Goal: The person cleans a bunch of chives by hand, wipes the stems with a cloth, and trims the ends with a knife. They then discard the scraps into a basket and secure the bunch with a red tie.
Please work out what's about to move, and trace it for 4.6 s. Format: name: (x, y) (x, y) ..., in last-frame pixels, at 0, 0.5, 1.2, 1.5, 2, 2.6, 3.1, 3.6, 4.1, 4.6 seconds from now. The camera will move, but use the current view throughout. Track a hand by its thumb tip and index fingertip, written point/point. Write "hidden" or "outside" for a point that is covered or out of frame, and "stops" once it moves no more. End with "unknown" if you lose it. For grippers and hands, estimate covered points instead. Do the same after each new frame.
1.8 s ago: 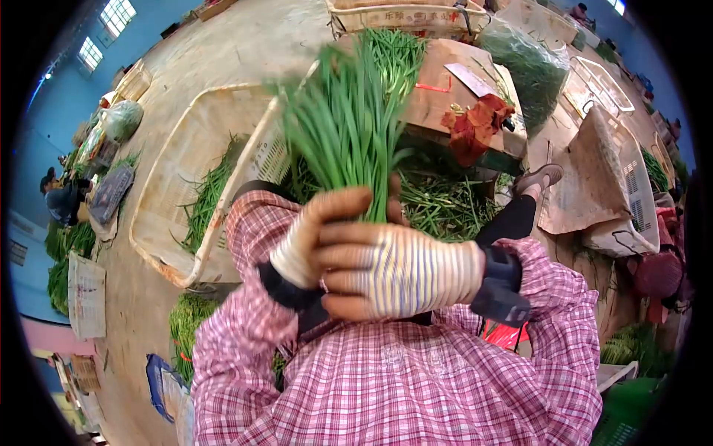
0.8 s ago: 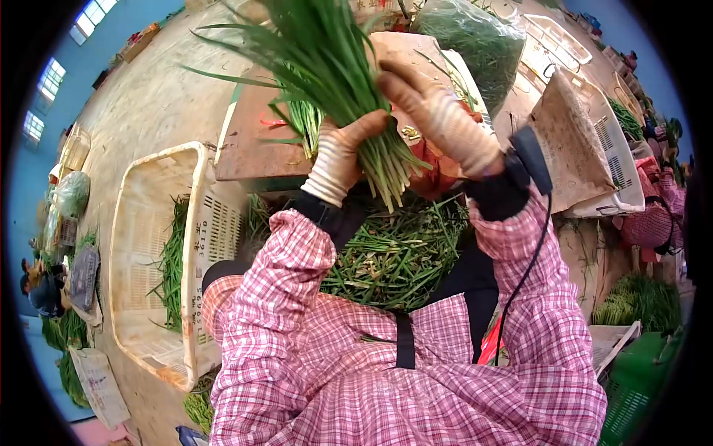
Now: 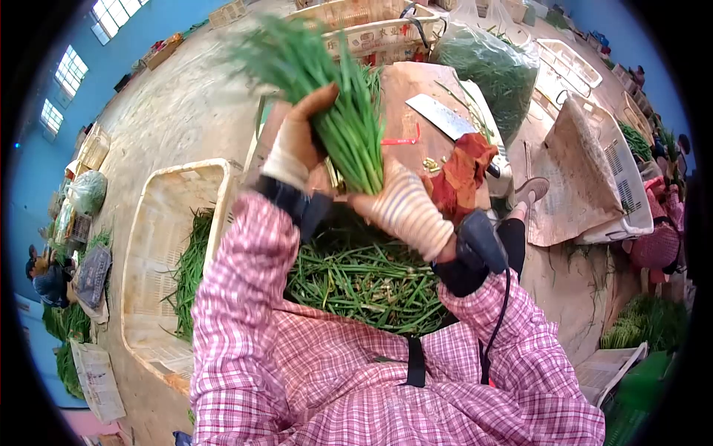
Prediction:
bunch of green chives: (334, 111) (377, 117) (377, 110) (353, 112) stops
white plastic basket: (173, 268) (173, 268) (173, 268) (173, 268) (173, 268) (173, 268) (173, 268) (195, 291) (198, 289) (199, 277)
left hand: (327, 85)/(354, 84) (347, 85)/(322, 75) (389, 138)/(393, 136) (343, 100)/(347, 80) (378, 140)/(369, 112) (305, 147)/(298, 128) (130, 270)/(133, 268) (174, 320)/(174, 319) (207, 310)/(200, 296) (212, 231)/(214, 224)
right hand: (355, 195)/(374, 170) (373, 167)/(369, 163) (365, 205)/(366, 202) (387, 138)/(406, 135) (374, 153)/(384, 142) (419, 120)/(422, 118) (211, 213)/(208, 212) (188, 229)/(190, 226) stops

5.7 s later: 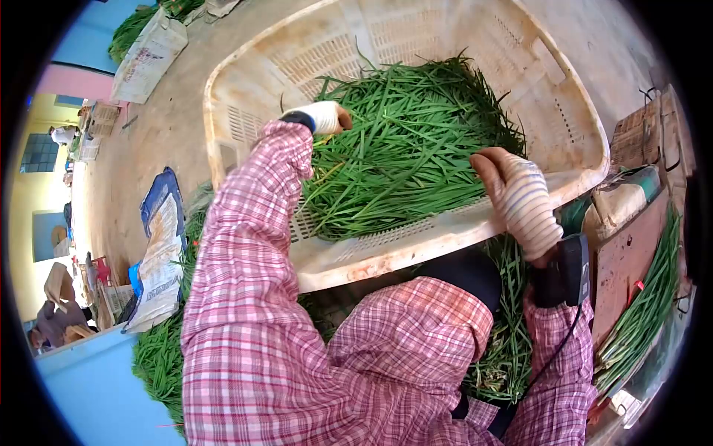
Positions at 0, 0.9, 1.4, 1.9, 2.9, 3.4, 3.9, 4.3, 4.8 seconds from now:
white plastic basket: (403, 145) (414, 142) (419, 148) (438, 143) (427, 156) (438, 135) (423, 152) (393, 150) (341, 153)
left hand: (338, 127)/(346, 121) (350, 130)/(338, 113) (364, 239)/(356, 183) (366, 220)/(366, 181) (317, 89)/(318, 79) (395, 144)/(388, 136) (384, 139)/(375, 120) (256, 114)/(258, 102) (246, 134)/(251, 127)
right hand: (471, 163)/(479, 160) (477, 161)/(481, 157) (477, 162)/(482, 159) (483, 159)/(488, 158) (485, 156)/(488, 153) (485, 157)/(490, 156) (475, 164)/(474, 131) (459, 90)/(454, 78) (346, 110)/(350, 108)

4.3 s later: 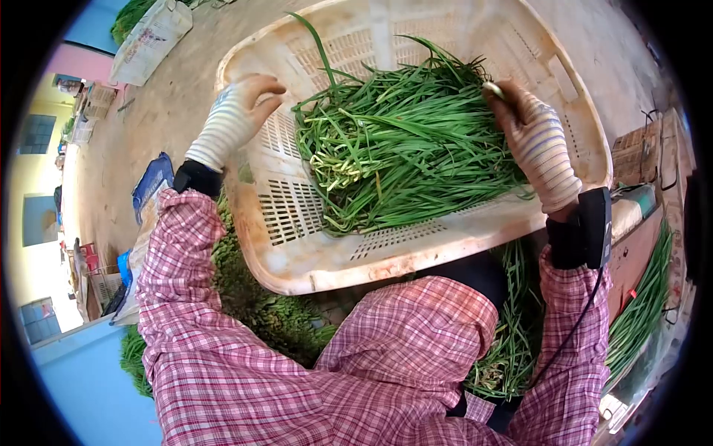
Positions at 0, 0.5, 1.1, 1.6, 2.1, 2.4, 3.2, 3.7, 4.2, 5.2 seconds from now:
white plastic basket: (412, 151) (332, 138) (307, 117) (297, 108) (292, 103) (298, 110) (311, 123) (323, 129) (330, 138) (326, 135)
bunch of green chives: hidden hidden hidden hidden hidden hidden hidden (391, 157) (415, 127) (376, 145)
left hand: (277, 101)/(279, 88) (262, 121)/(269, 114) (260, 115)/(267, 111) stops
right hand: (491, 101)/(487, 89) (366, 106)/(370, 104) (385, 153)/(368, 145) (330, 154)/(328, 140) (324, 136)/(310, 122) (312, 131)/(308, 130) (370, 161)/(367, 136) (383, 170)/(363, 137) (404, 129)/(396, 108) (372, 154)/(366, 130)

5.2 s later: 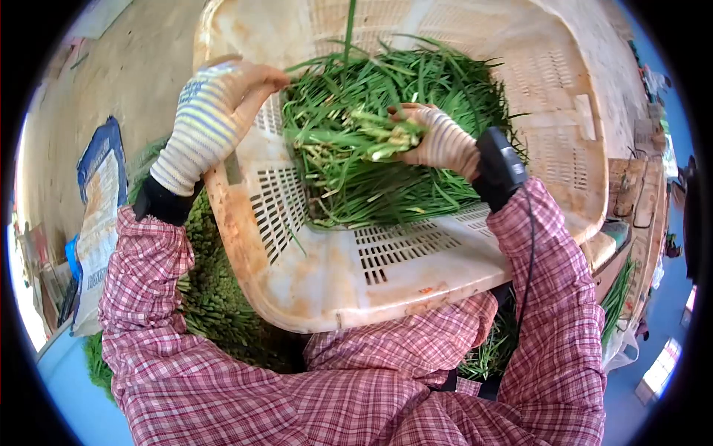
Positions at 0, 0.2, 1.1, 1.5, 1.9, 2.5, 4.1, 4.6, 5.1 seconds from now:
white plastic basket: (401, 162) (426, 152) (545, 408) stops
bunch of green chives: (401, 145) (476, 137) (538, 172) (565, 187) (634, 204) (644, 347) hidden hidden (482, 389)
left hand: (266, 85)/(276, 79) (266, 93)/(272, 88) (541, 141)/(536, 113) (598, 151)/(588, 107) (592, 224)/(617, 143) (658, 327)/(655, 238) unknown
right hand: (395, 155)/(390, 124) (464, 141)/(460, 103) (546, 155)/(552, 113) (587, 162)/(589, 129) unknown

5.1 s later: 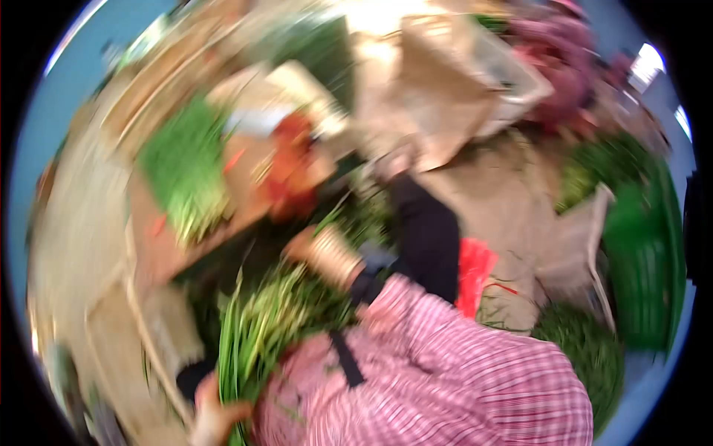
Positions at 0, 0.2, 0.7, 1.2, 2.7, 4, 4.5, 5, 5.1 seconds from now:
bunch of green chives: (251, 351) (238, 367) (233, 365) (212, 358) (231, 370) (217, 365) (218, 353) stops
left hand: (248, 402)/(240, 367) (250, 401)/(231, 361) (240, 402)/(218, 354) (211, 400)/(200, 354) (218, 394)/(228, 372) (210, 400)/(195, 370) (210, 393)/(193, 355) (231, 392)/(204, 351) (234, 389)/(206, 349)
right hand: (289, 267)/(284, 259) (270, 286)/(262, 279) (271, 271)/(266, 270) (252, 275)/(256, 272) (305, 260)/(306, 253) (333, 241)/(333, 236) (318, 256)/(315, 246) (272, 246)/(271, 254) (266, 264)/(272, 263)

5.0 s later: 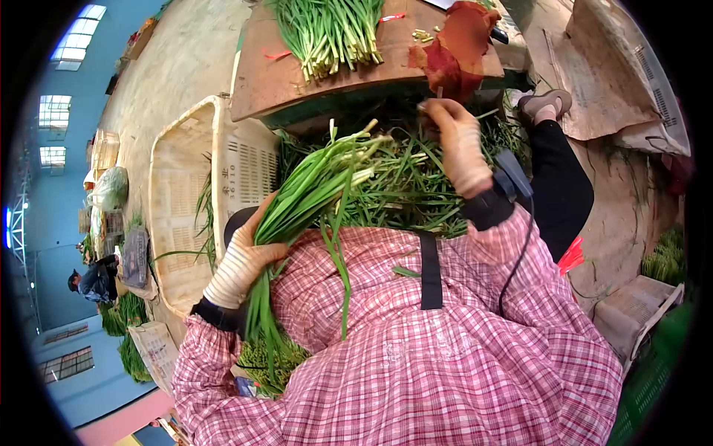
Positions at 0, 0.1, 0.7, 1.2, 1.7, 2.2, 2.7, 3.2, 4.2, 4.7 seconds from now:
bunch of green chives: (301, 201) (295, 205) (300, 212) (306, 211) (310, 212) (259, 220) (335, 196) (337, 206) (239, 61) (236, 181)
left hand: (289, 250)/(280, 194) (294, 248)/(282, 193) (297, 244)/(299, 234) (307, 246)/(307, 228) (305, 256)/(308, 238) (263, 255)/(265, 239) (338, 250)/(312, 205) (293, 186)/(300, 158) (181, 275)/(369, 204) (261, 231)/(298, 197)
right hand: (418, 110)/(409, 120) (404, 125)/(406, 129) (438, 137)/(445, 128) (372, 118)/(374, 113) (397, 110)/(388, 112) (440, 110)/(433, 123) (345, 136)/(333, 130) (350, 105)/(335, 95) (166, 6)/outside (353, 362)/(302, 354)

